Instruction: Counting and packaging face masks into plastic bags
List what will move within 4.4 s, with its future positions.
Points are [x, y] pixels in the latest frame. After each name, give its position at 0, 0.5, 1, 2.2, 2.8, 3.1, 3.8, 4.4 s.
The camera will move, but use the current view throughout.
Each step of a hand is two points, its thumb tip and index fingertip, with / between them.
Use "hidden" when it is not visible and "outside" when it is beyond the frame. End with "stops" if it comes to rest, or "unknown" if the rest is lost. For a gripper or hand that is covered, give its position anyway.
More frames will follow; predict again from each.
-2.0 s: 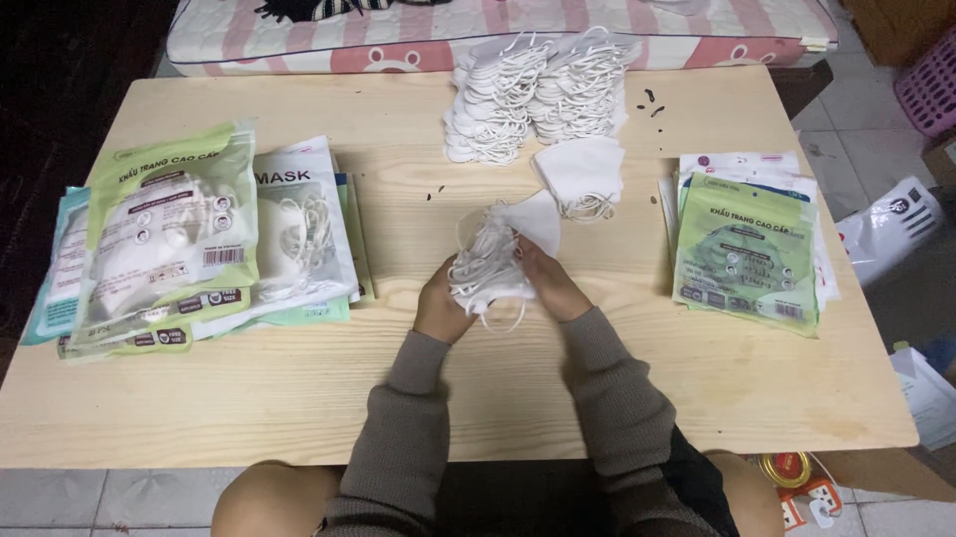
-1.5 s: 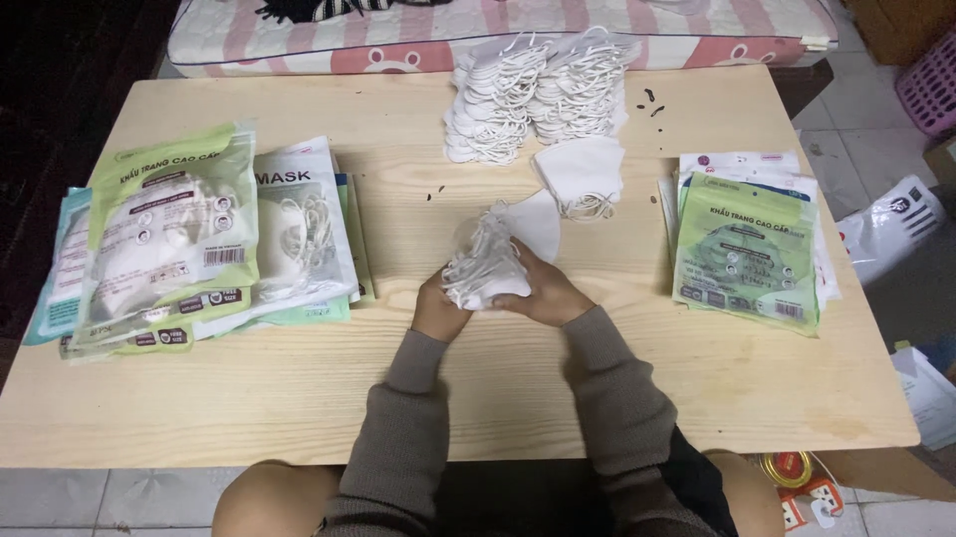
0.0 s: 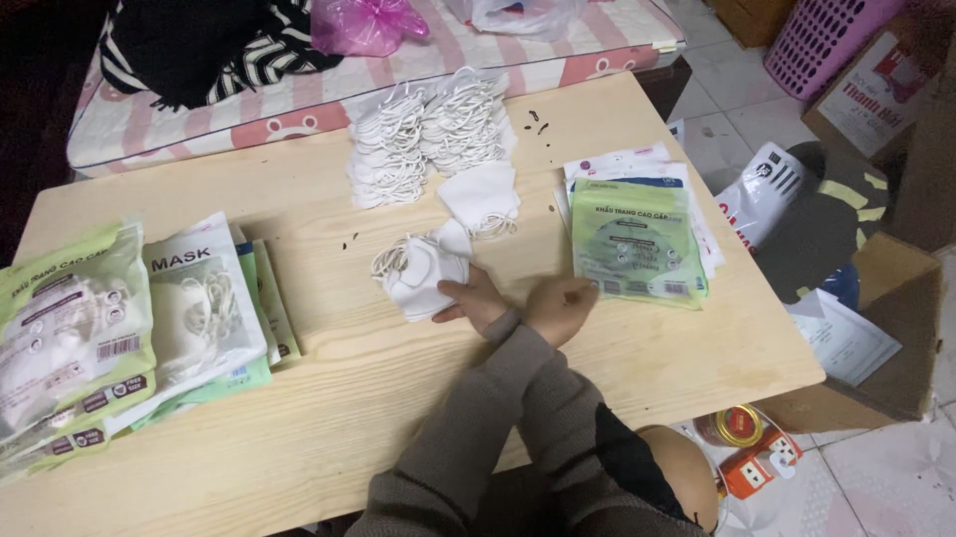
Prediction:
bunch of white face masks: [423, 276] [422, 254] [502, 252] [483, 335] [512, 313] [514, 314] [527, 309] [531, 307]
light green mask bag: [636, 242] [459, 319] [406, 410] [392, 405] [402, 396] [399, 395] [411, 382] [409, 369]
left hand: [596, 288]/[591, 281] [371, 340]/[359, 325] [347, 408]/[344, 397] [404, 356]/[407, 346] [454, 366]/[435, 338] [456, 365]/[439, 334] [488, 438]/[493, 381] [475, 387]/[461, 341]
right hand: [434, 283]/[439, 265] [461, 259]/[469, 243] [518, 256]/[524, 237] [493, 330]/[491, 302] [527, 308]/[528, 283] [529, 306]/[529, 280] [537, 301]/[540, 278] [544, 300]/[547, 279]

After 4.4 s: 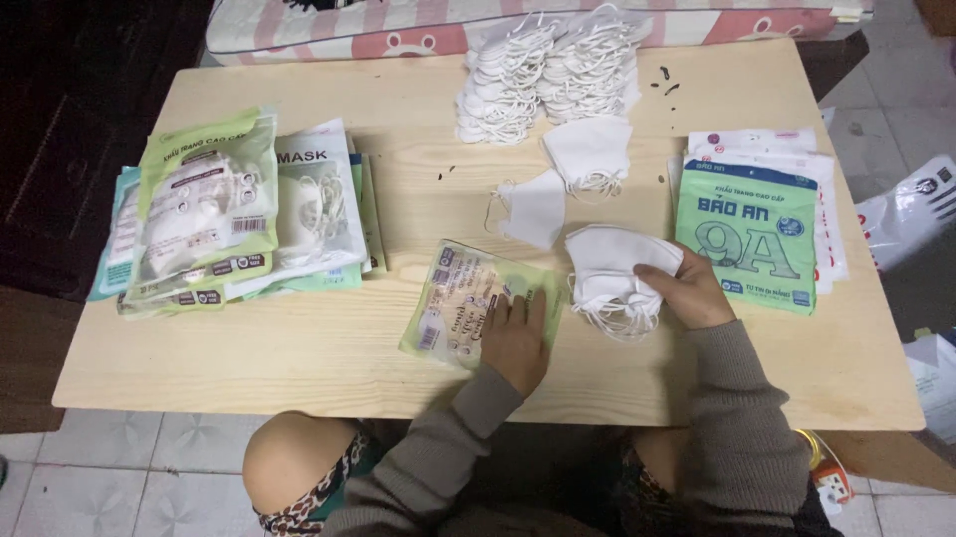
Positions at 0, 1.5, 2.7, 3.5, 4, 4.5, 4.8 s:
bunch of white face masks: [617, 274] [534, 324] [525, 306] [479, 319] hidden hidden hidden
light green mask bag: [481, 306] [445, 308] [476, 297] [482, 321] [512, 380] [517, 328] [524, 334]
left hand: [541, 338]/[538, 291] [494, 298]/[486, 279] [520, 309]/[519, 279] [551, 327]/[556, 289] [534, 336]/[519, 322] [457, 303]/[463, 301] [497, 304]/[487, 279]
right hand: [634, 270]/[642, 250] [550, 310]/[541, 285] [535, 308]/[549, 297] [525, 319]/[557, 259] [554, 352]/[528, 279] [567, 304]/[601, 239] [541, 316]/[562, 257]

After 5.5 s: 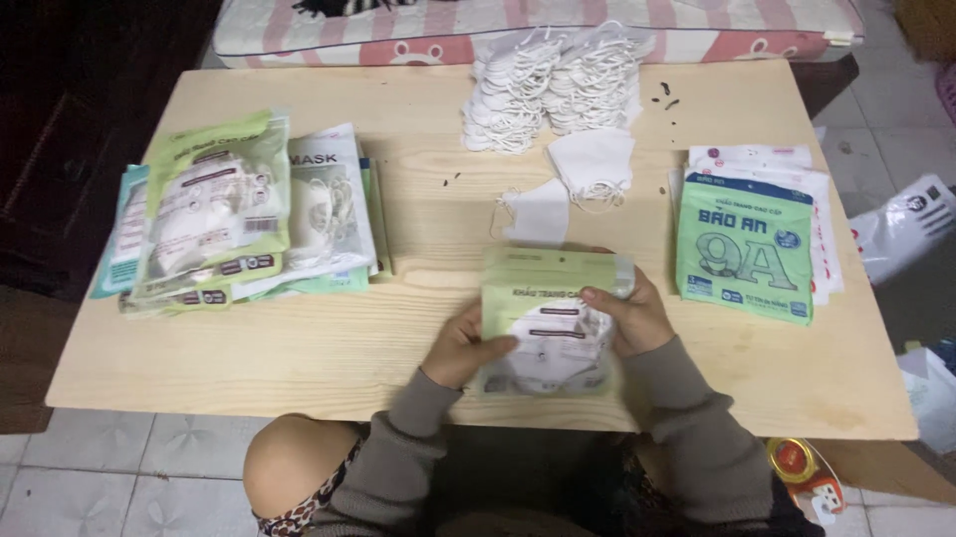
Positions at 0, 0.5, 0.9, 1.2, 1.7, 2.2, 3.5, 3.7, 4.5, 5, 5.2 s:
light green mask bag: [550, 321] [496, 299] [436, 272] [398, 269] [373, 261] [288, 218] [273, 199] [273, 199] [321, 197] [289, 198] [261, 207]
light green bag filled with masks: [217, 198] [217, 198] [217, 198] [211, 203] [219, 196] [148, 212] [146, 209] [142, 211] [114, 230] [151, 219] [152, 215]
left hand: [528, 341]/[520, 297] [463, 328]/[446, 287] [190, 296]/[159, 271] [252, 282]/[226, 203] [247, 238]/[236, 195] [148, 255]/[139, 219] [185, 274]/[170, 214] [188, 278]/[167, 218] [193, 304]/[168, 269] [222, 272]/[171, 218] [204, 264]/[185, 218]
right hand: [576, 297]/[594, 257] [542, 316]/[548, 278] [501, 274]/[507, 234] [468, 257]/[475, 225] [441, 245]/[454, 219] [345, 205]/[371, 172] [336, 184]/[383, 153] [335, 184]/[384, 152] [376, 201]/[413, 185] [349, 205]/[354, 186] [321, 218]/[326, 195]

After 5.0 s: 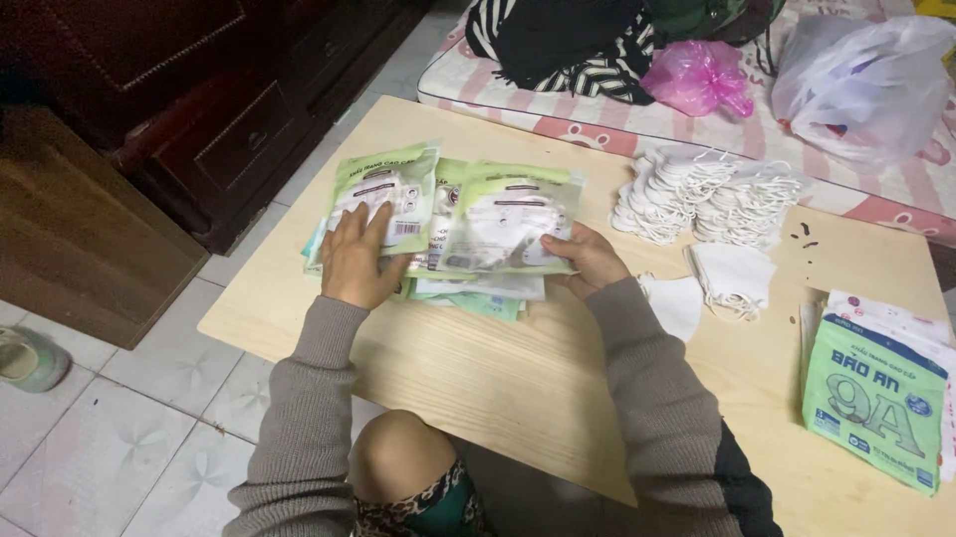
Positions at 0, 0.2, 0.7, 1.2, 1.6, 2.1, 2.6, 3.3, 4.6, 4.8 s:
light green mask bag: [512, 219] [484, 220] [469, 218] stops
light green bag filled with masks: [381, 201] [380, 198] [402, 195] [385, 199] [382, 200] [382, 210] stops
white folded face mask: [675, 306] [675, 306] [675, 306] [675, 306] [675, 306] [672, 306] [670, 307] [676, 344] [636, 346] [624, 332]
left hand: [407, 260]/[389, 205] [395, 249]/[396, 208] [424, 250]/[439, 215] [434, 265]/[407, 196] [426, 264]/[402, 197] [563, 370]/[566, 333] [616, 353]/[619, 343] [614, 301]/[615, 302] [623, 327]/[619, 313] [601, 310]/[609, 311]
right hand: [538, 239]/[537, 224] [509, 242]/[511, 225] [495, 225]/[511, 212] [535, 234]/[561, 212] [542, 240]/[562, 219] [630, 285]/[647, 263] [656, 324]/[694, 308] [680, 346]/[689, 297] [628, 345]/[623, 338] [651, 321]/[653, 306]

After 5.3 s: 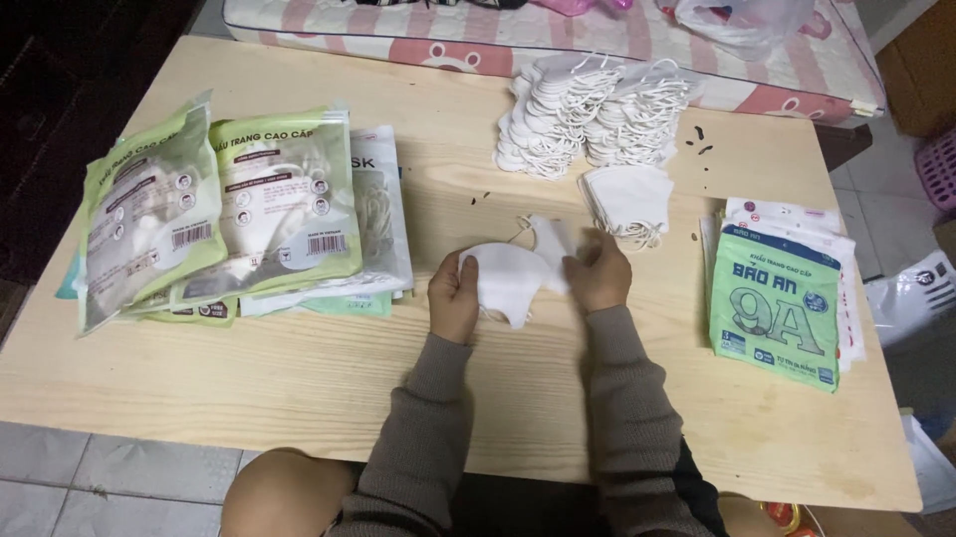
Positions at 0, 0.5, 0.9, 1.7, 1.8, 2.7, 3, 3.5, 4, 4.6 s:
white folded face mask: [505, 280] [498, 263] [520, 273] [536, 309] [537, 303] [520, 293] [526, 302] stops
white folded face mask: [553, 249] [562, 284] [559, 302] [540, 309] hidden hidden hidden hidden hidden hidden
small stack of white face masks: [629, 203] [629, 203] [629, 203] [629, 203] [629, 203] [612, 243] stops
left hand: [468, 257]/[478, 245] [466, 256]/[475, 239] [491, 264]/[505, 249] [513, 283]/[526, 279] [504, 274]/[517, 271] [490, 261]/[499, 252] [500, 271]/[507, 264] [498, 269]/[509, 263] [493, 264]/[504, 254] [494, 267]/[502, 255]
right hand: [564, 262]/[588, 234] [616, 282]/[585, 267] [582, 289]/[577, 280] [549, 281]/[557, 274] [566, 265]/[577, 249] [588, 301]/[594, 267] [605, 256]/[618, 224] [619, 260]/[629, 247] [528, 288]/[536, 269] [538, 269]/[557, 245]

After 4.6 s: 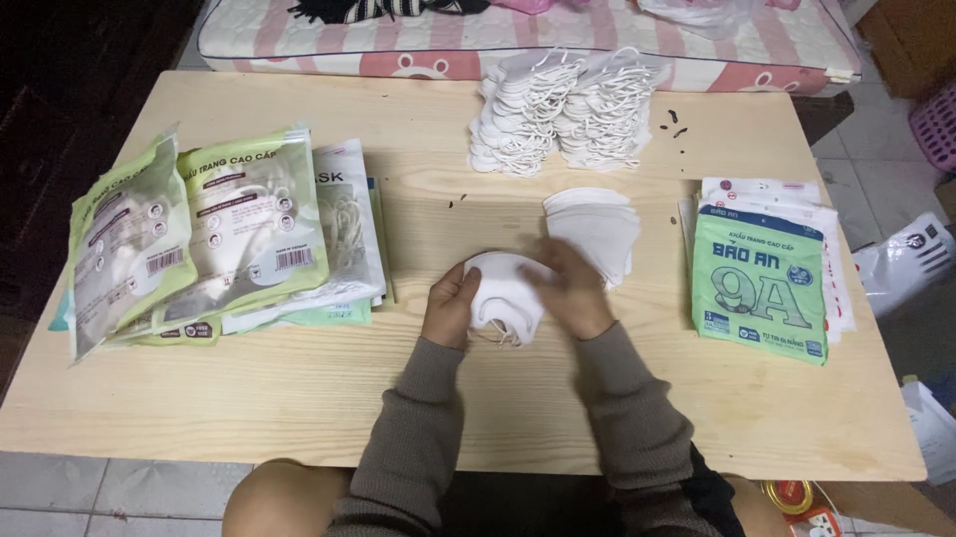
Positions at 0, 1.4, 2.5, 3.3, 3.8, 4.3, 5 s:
right hand: [516, 265]/[534, 240] [586, 258]/[600, 233] [525, 275]/[535, 265] [598, 243]/[609, 230] [544, 269]/[548, 258] [558, 254]/[558, 245] [581, 258]/[600, 229]

